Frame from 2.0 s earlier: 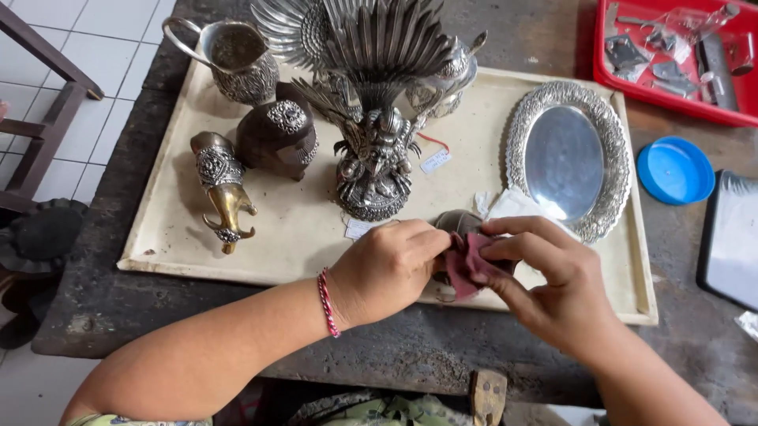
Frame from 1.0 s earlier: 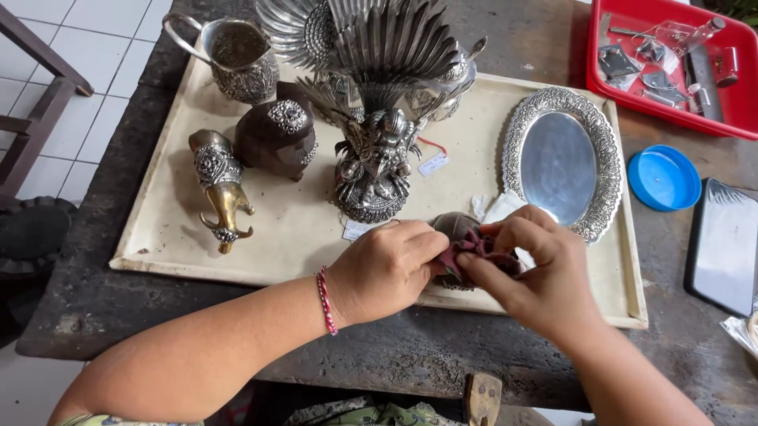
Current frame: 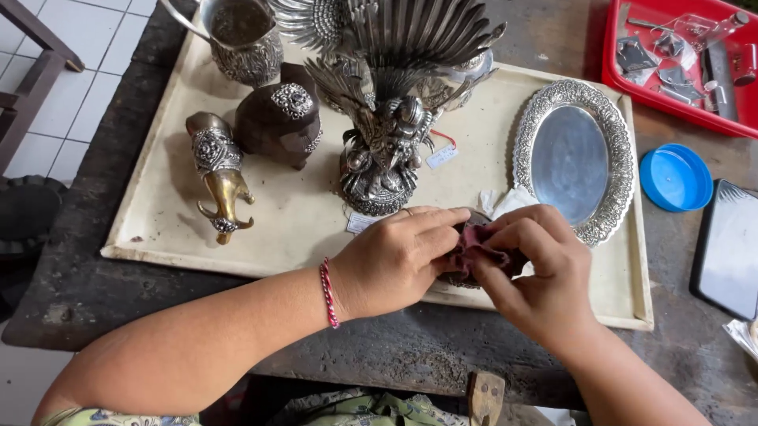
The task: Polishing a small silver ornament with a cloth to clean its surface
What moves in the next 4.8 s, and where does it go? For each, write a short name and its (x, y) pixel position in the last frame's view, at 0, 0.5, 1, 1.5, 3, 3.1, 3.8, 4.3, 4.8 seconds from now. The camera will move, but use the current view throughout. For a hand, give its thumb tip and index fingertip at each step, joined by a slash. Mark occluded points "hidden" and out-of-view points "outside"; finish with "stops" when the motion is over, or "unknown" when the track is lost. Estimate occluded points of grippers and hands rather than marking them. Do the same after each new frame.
maroon polishing cloth: (476, 250) (481, 248) (494, 253) (510, 255) (480, 247) (473, 236) (510, 246) (502, 257) (490, 271)
left hand: (441, 252)/(450, 249) (452, 256)/(461, 245) (454, 259)/(455, 251) (449, 255)/(453, 250) (473, 291)/(487, 207) (473, 290)/(486, 206) (490, 291)/(492, 206) (475, 257)/(454, 254) (468, 231)/(477, 219)
right hand: (473, 253)/(493, 254) (474, 260)/(495, 255) (501, 252)/(515, 254) (526, 251)/(534, 245) (487, 263)/(496, 261) (482, 245)/(484, 241) (527, 246)/(529, 245) (517, 284)/(512, 267) (501, 290)/(496, 273)

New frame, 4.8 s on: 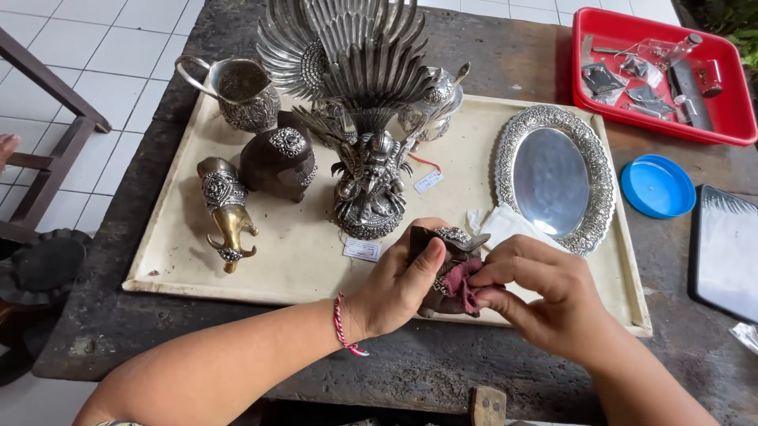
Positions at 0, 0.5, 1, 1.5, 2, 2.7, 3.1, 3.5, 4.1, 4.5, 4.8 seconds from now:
maroon polishing cloth: (464, 283) (474, 287) (459, 297) (462, 296) (490, 291) (460, 298) (455, 302) (468, 294) (472, 290) (479, 292) (471, 296)
left hand: (440, 246)/(455, 237) (447, 256)/(454, 238) (446, 259)/(455, 239) (446, 264)/(455, 242) (446, 264)/(452, 239) (446, 264)/(450, 238) (449, 267)/(456, 240) (442, 255)/(452, 237) (439, 251)/(452, 234) (439, 253)/(454, 236) (442, 256)/(458, 239)
right hand: (475, 299)/(471, 284) (475, 304)/(480, 298) (469, 306)/(467, 304) (466, 309)/(470, 305) (489, 309)/(485, 308) (463, 314)/(470, 305) (461, 315)/(469, 308) (473, 313)/(473, 301) (481, 304)/(482, 293) (486, 301)/(487, 292) (478, 312)/(482, 294)

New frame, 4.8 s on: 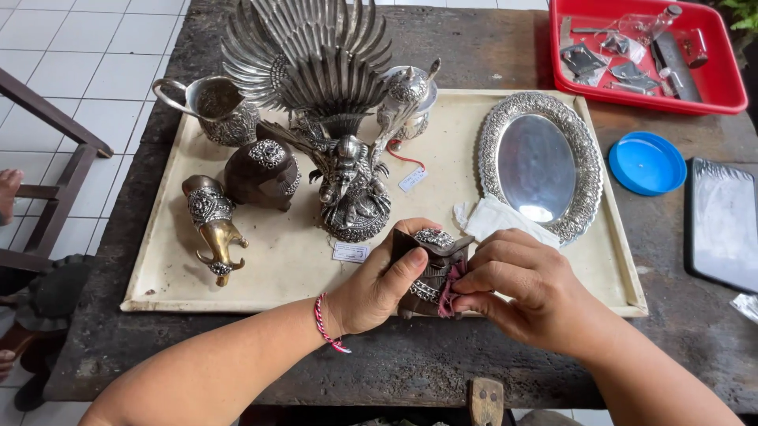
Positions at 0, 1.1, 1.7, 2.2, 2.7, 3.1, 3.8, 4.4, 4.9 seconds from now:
maroon polishing cloth: (450, 291) (446, 312) (454, 310) (451, 293) (434, 310) (424, 311) (446, 294) (449, 298) (454, 288)
right hand: (457, 306)/(461, 288) (450, 323)/(451, 312) (471, 315)/(459, 306) (454, 294)/(455, 289) (447, 307)/(452, 308) (442, 314)/(442, 305) (454, 306)/(454, 292) (449, 305)/(459, 294) (451, 297)/(462, 284)

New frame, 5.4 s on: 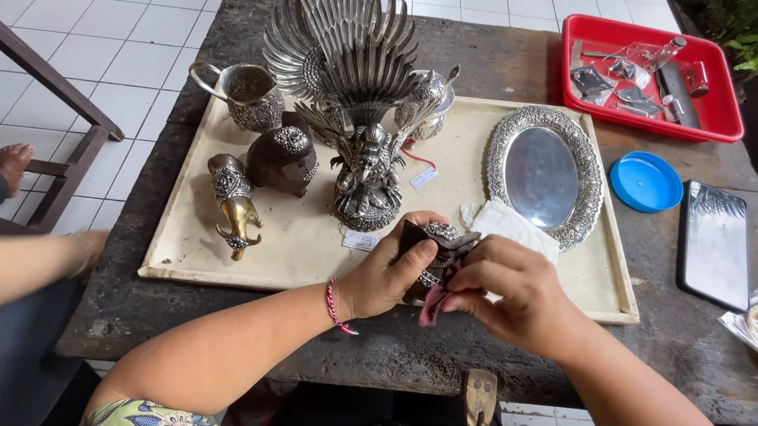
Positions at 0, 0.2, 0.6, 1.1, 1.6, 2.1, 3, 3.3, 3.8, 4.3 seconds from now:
maroon polishing cloth: (435, 302) (463, 277) (465, 280) (442, 287) (429, 283) (438, 278) (440, 285) (429, 288) (427, 293) (446, 283)
right hand: (451, 303)/(457, 286) (467, 287)/(470, 274) (470, 288)/(474, 278) (456, 290)/(463, 277) (446, 295)/(456, 278) (447, 285)/(463, 272) (448, 290)/(462, 278) (436, 289)/(455, 280) (437, 296)/(458, 285) (454, 283)/(471, 275)

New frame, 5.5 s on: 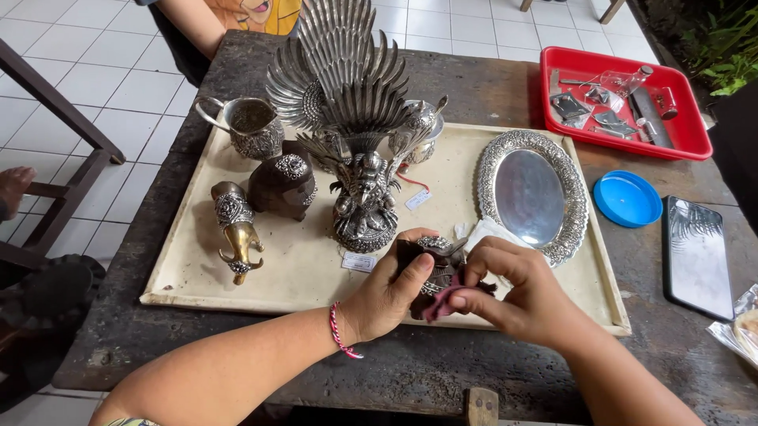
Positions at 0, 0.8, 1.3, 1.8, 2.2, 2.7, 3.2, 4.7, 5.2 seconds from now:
right hand: (449, 302)/(467, 293) (452, 305)/(469, 295) (445, 303)/(462, 251) (432, 302)/(441, 239) (439, 293)/(442, 243) (437, 307)/(444, 244) (440, 306)/(440, 239) (438, 302)/(442, 242) (431, 309)/(440, 241)

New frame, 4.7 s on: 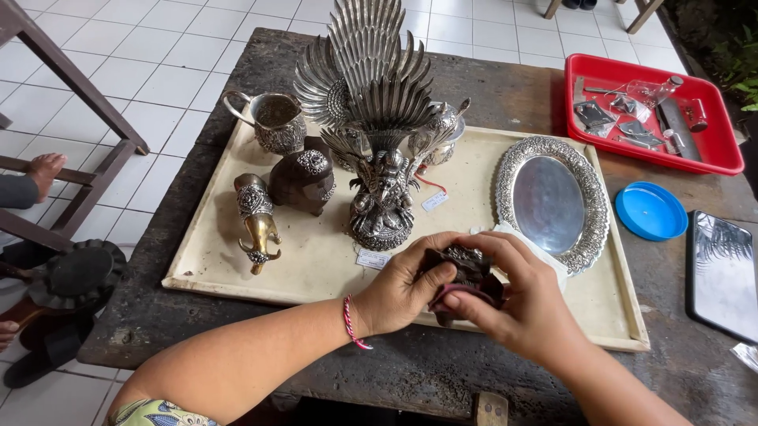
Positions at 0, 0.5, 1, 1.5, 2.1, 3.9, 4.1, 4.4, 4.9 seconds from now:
dark figurine with silver trim: (459, 278) (459, 279) (457, 280) (462, 286) (457, 278) (450, 286) (452, 290) (452, 286) (446, 287)
maroon polishing cloth: (459, 295) (457, 299) (460, 304) (468, 315) (446, 301) (449, 304) (448, 312) (459, 282) (459, 290)
right hand: (453, 300)/(459, 242) (445, 308)/(457, 240) (454, 309)/(455, 239) (465, 313)/(456, 241) (449, 305)/(454, 241) (448, 319)/(452, 240) (449, 322)/(451, 249) (461, 284)/(455, 235) (463, 298)/(461, 249)

